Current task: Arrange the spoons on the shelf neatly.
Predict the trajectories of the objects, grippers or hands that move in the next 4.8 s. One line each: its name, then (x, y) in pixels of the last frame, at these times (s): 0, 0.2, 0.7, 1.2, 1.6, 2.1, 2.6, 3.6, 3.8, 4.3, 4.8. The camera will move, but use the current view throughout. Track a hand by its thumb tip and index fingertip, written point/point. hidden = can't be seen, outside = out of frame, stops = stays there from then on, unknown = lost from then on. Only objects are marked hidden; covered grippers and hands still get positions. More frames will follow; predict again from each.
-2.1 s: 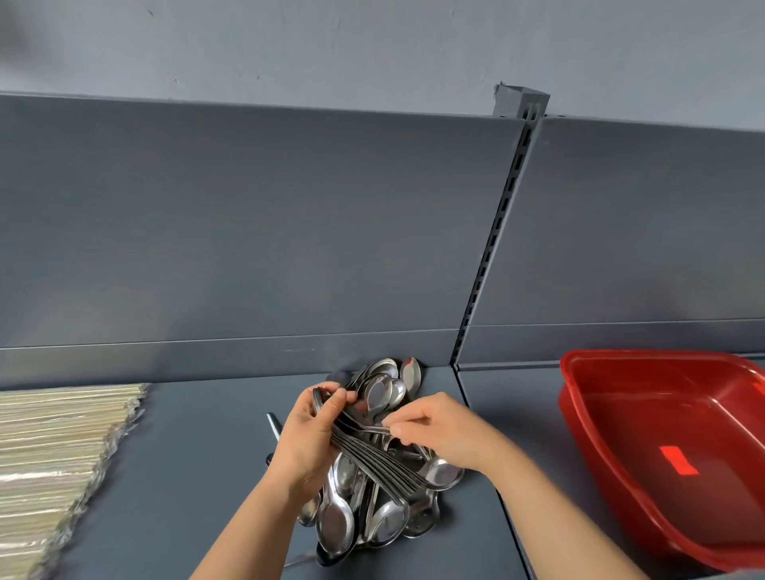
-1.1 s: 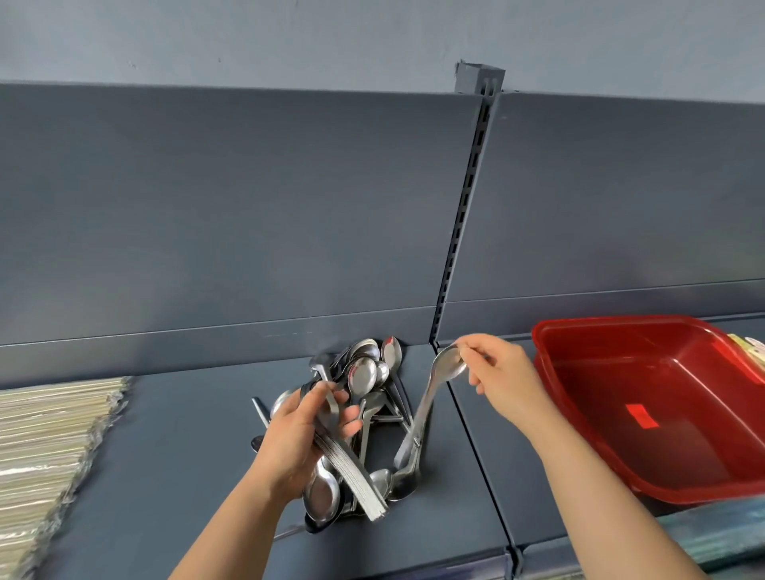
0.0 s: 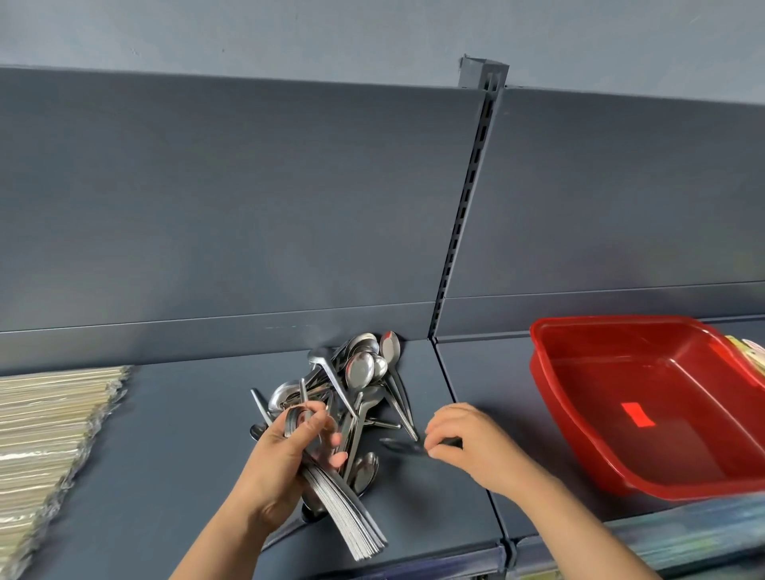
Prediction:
stack of nested steel spoons: (331, 493) (346, 494) (310, 497) (284, 501) (310, 470) (296, 464) (287, 447) (278, 510) (303, 515) (325, 508) (288, 481)
steel spoon: (424, 446) (405, 421) (345, 477) hidden hidden hidden hidden hidden hidden hidden hidden
steel spoon: hidden hidden hidden (371, 435) (345, 407) (315, 447) hidden hidden hidden hidden hidden
steel spoon: (335, 383) (335, 383) (335, 383) (335, 383) (335, 383) (332, 376) (311, 372) hidden hidden hidden hidden
steel spoon: hidden hidden hidden (336, 504) (336, 504) (336, 504) (336, 504) (375, 474) (380, 471) (344, 480) hidden
steel spoon: hidden hidden hidden hidden hidden hidden hidden (340, 423) (340, 423) (346, 416) (351, 410)
left hand: (329, 413)/(330, 407) (340, 418)/(339, 418) (305, 434)/(303, 425) (269, 429)/(273, 421) (295, 391)/(303, 397) (272, 388)/(275, 381) (259, 372)/(268, 376) (269, 408)/(289, 403) (304, 407)/(320, 410) (342, 444)/(335, 419) (285, 424)/(288, 401)
right hand: (428, 449)/(424, 454) (413, 433)/(404, 430) (358, 438)/(346, 445) (367, 425)/(378, 439) (347, 415)/(332, 415) (354, 390)/(354, 395) (339, 396)/(331, 386) (413, 420)/(395, 427) (388, 402)/(370, 402) (330, 417)/(327, 417) (357, 380)/(377, 373)

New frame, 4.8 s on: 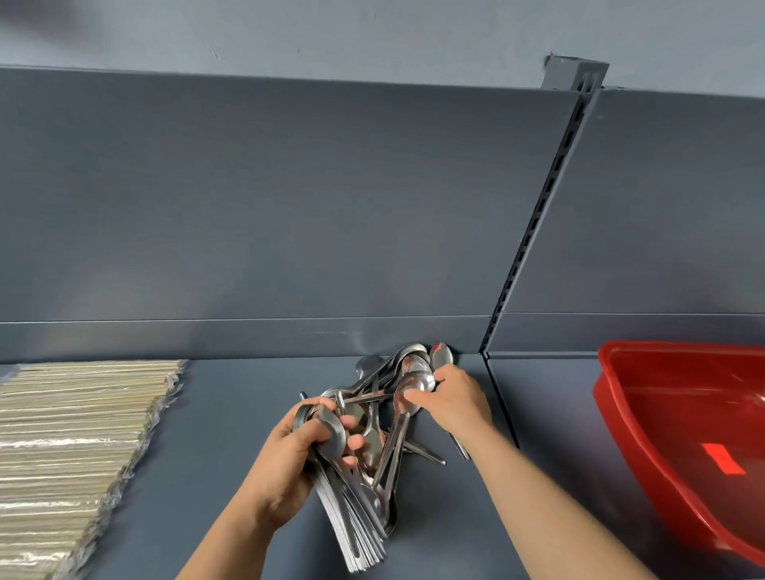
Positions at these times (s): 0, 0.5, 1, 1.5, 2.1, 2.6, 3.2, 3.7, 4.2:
stack of nested steel spoons: (339, 496) (342, 464) (384, 484) (371, 495) (387, 469) (328, 532) (366, 501) (351, 474) (355, 466)
steel spoon: (400, 425) (423, 376) (399, 431) hidden hidden hidden hidden hidden hidden
steel spoon: hidden (436, 422) (436, 422) (433, 414) (404, 451) hidden hidden hidden hidden
steel spoon: hidden (402, 469) (402, 469) (402, 469) (395, 470) (390, 470) (395, 436) (367, 459) hidden
left hand: (337, 435)/(341, 412) (334, 395)/(337, 383) (404, 418)/(396, 403) (364, 440)/(367, 409) (376, 407)/(370, 396) (317, 466)/(322, 438) (357, 430)/(343, 420) (330, 417)/(319, 403) (339, 389)/(336, 392)
right hand: (407, 393)/(427, 386) (448, 346)/(447, 352) (390, 395)/(394, 393) (436, 427)/(446, 427) (416, 454)/(416, 467) (389, 438)/(400, 454) (432, 423)/(432, 426) (405, 468)/(381, 465) (457, 409)/(471, 414)

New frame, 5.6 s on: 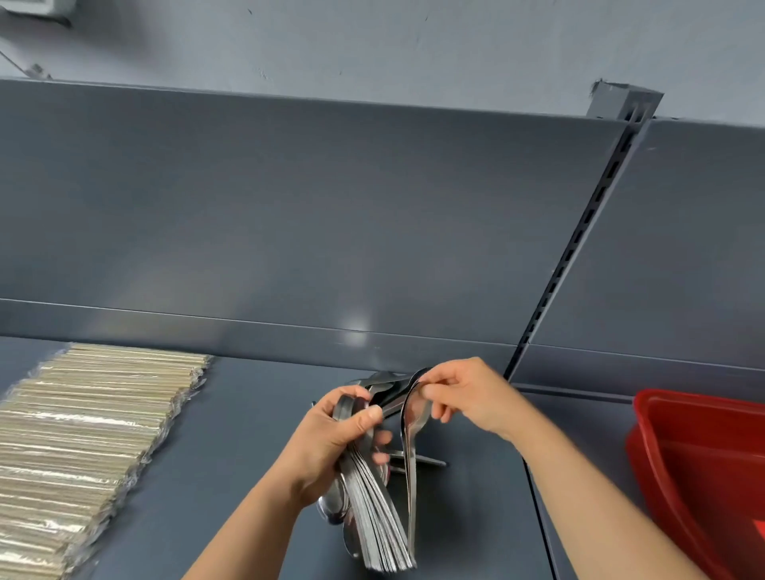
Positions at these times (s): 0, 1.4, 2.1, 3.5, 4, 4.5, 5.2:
stack of nested steel spoons: (366, 490) (364, 470) (367, 490) (313, 545) (342, 539) (288, 509) (305, 524)
steel spoon: hidden (435, 401) (382, 476) hidden hidden hidden hidden
steel spoon: hidden hidden hidden (379, 442) (388, 426) hidden hidden
steel spoon: hidden hidden hidden (320, 515) (320, 515) (320, 515) (316, 466)
left hand: (385, 419)/(374, 403) (375, 402)/(366, 386) (345, 440)/(347, 401) (299, 459)/(310, 463) (327, 449)/(350, 454) (268, 443)/(268, 433) (297, 459)/(292, 444)
right hand: (424, 392)/(415, 393) (448, 353)/(443, 354) (373, 450)/(374, 437) (376, 439)/(396, 444) (365, 436)/(359, 444) (387, 405)/(372, 435) (395, 419)/(394, 422)

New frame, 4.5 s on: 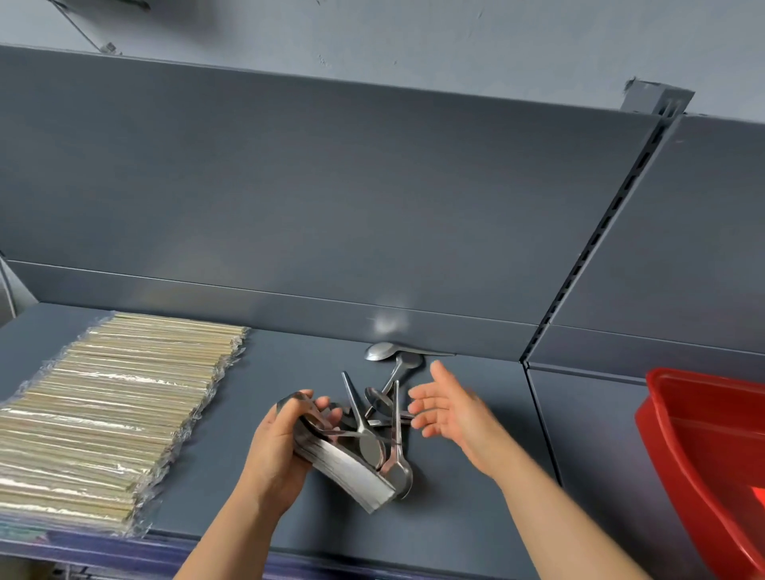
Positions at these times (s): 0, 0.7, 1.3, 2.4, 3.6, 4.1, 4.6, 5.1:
stack of nested steel spoons: (335, 460) (354, 471) (334, 452) (334, 461) (355, 428) (352, 439) (308, 478) (322, 490)
steel spoon: (397, 445) (396, 397) (368, 442) hidden hidden hidden hidden hidden
steel spoon: (397, 373) (397, 373) (397, 373) (387, 379) (384, 416) hidden hidden hidden
steel spoon: (404, 349) (404, 349) (404, 349) (404, 349) (404, 353) (371, 402) (334, 460) hidden
steel spoon: hidden (388, 427) (388, 427) (388, 427) hidden hidden (360, 415) (351, 396)
left hand: (315, 402)/(315, 394) (346, 414)/(338, 403) (314, 399)/(308, 392) (305, 392)/(308, 396) (335, 370)/(326, 366) (333, 389)/(318, 377) (278, 424)/(273, 412) (294, 417)/(303, 420)
right hand: (425, 371)/(408, 399) (430, 385)/(430, 387) (421, 420)/(417, 396) (382, 370)/(394, 382) (412, 360)/(405, 340) (381, 402)/(374, 396) (351, 410)/(375, 420) (348, 399)/(346, 404)

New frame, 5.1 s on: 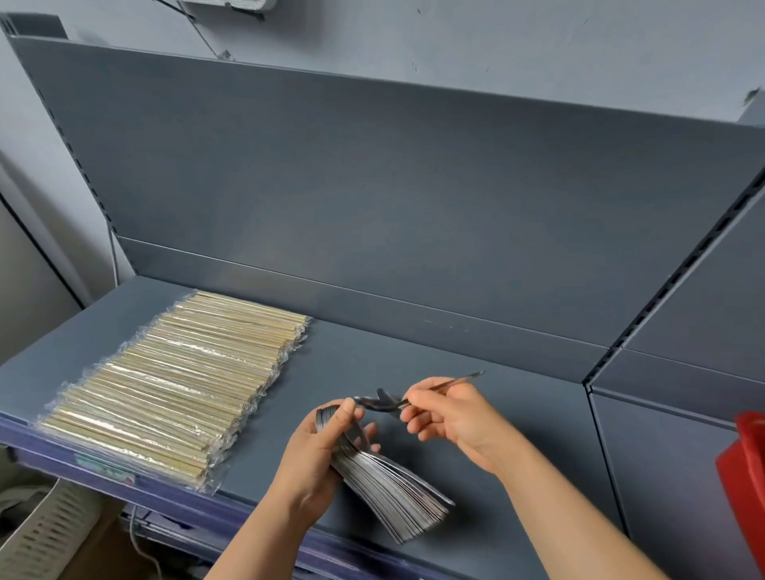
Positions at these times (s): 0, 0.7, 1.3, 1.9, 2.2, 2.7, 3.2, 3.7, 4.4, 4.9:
stack of nested steel spoons: (377, 481) (362, 473) (403, 470) (466, 500) (471, 511) (473, 517) (475, 509) stops
steel spoon: (418, 393) (391, 449) hidden hidden hidden hidden hidden hidden hidden hidden
steel spoon: (418, 407) (420, 411) (434, 481) hidden hidden hidden hidden hidden hidden hidden
steel spoon: hidden hidden hidden hidden hidden hidden hidden (433, 476) (507, 470) (507, 498)
left hand: (356, 407)/(361, 410) (352, 403)/(346, 395) (408, 404)/(400, 392) (492, 436)/(481, 422) (494, 440)/(484, 429) (485, 441)/(479, 425) (473, 454)/(457, 410) (433, 424)/(432, 409) (506, 404)/(512, 398) (436, 417)/(437, 419)
right hand: (406, 397)/(405, 402) (435, 423)/(429, 426) (414, 474)/(408, 449) (467, 496)/(473, 472) (470, 497)/(476, 479) (473, 497)/(473, 479) (486, 492)/(483, 477) (497, 491)/(487, 482) (507, 427)/(509, 433) (504, 463)/(514, 461)

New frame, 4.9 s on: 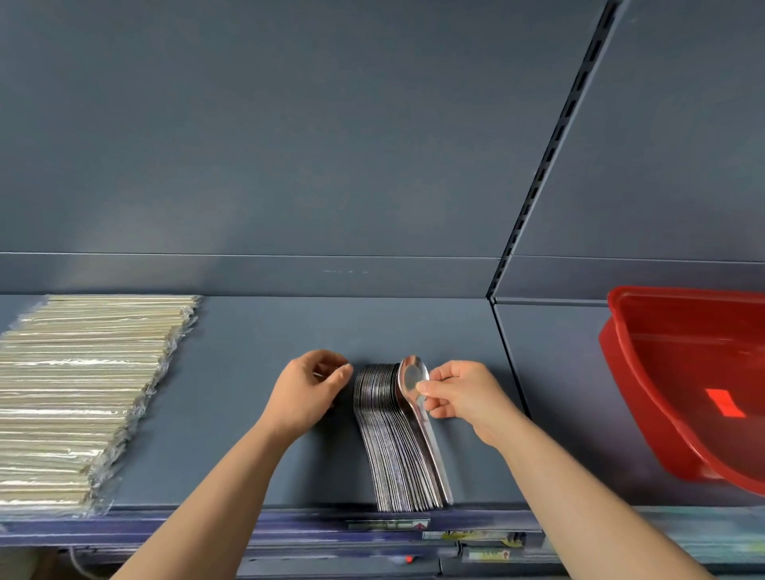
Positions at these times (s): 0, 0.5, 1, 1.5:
left hand: (346, 366)/(347, 367) (341, 385)/(352, 380) stops
right hand: (418, 390)/(427, 386) (419, 395)/(422, 390) (405, 433)/(423, 413) (422, 409)/(426, 425)

